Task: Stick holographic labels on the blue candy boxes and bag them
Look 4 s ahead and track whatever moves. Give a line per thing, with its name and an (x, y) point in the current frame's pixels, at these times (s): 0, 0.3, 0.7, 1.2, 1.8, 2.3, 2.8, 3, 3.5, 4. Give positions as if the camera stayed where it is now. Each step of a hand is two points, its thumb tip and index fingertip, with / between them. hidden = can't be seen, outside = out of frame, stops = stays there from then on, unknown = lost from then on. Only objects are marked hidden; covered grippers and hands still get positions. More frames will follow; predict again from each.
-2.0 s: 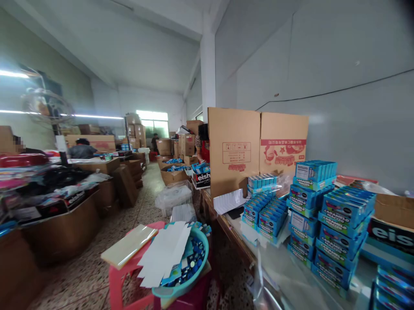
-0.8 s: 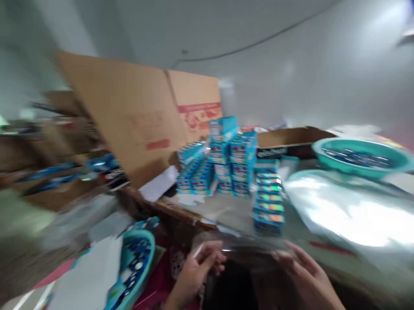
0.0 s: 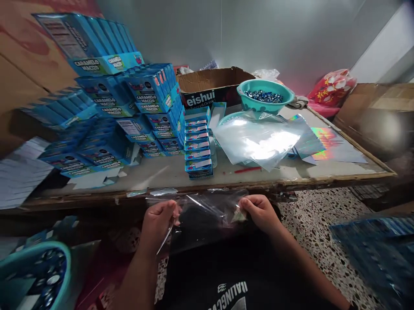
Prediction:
clear plastic bag: (204, 220) (202, 214) (158, 227) (156, 223) (164, 226) (152, 230) (189, 240) (187, 236) (187, 237) (189, 246)
left hand: (176, 200)/(175, 217) (168, 209)/(171, 207) (124, 225)/(133, 239) (127, 219)/(140, 225) (129, 222)/(149, 225) (113, 240)/(105, 219) (171, 244)/(174, 229) (165, 242)/(169, 233) (153, 253)/(158, 249) (161, 291)/(154, 263)
right hand: (241, 198)/(241, 214) (234, 191)/(230, 193) (204, 198)/(203, 199) (202, 209)/(202, 199) (208, 211)/(195, 222) (152, 239)/(143, 223) (158, 260)/(140, 250) (160, 252)/(151, 249) (157, 238)/(154, 231) (172, 274)/(143, 254)

